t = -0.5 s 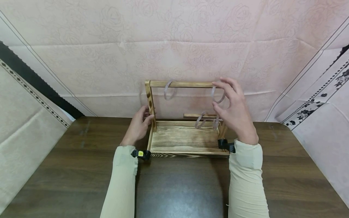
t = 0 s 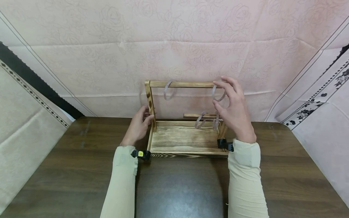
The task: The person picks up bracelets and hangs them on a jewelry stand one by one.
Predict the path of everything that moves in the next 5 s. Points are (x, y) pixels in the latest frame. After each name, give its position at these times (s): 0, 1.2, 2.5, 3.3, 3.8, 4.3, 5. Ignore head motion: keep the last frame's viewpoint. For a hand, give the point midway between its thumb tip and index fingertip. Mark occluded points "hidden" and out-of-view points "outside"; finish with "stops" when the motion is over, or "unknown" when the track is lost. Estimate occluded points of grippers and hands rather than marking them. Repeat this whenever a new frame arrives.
translucent pale bracelet: (219, 93) (213, 90) (206, 91) (201, 90) (198, 91) (195, 92) (194, 91)
right hand: (213, 92) (207, 90) (200, 92) (195, 93) (191, 93) (188, 93) (187, 94)

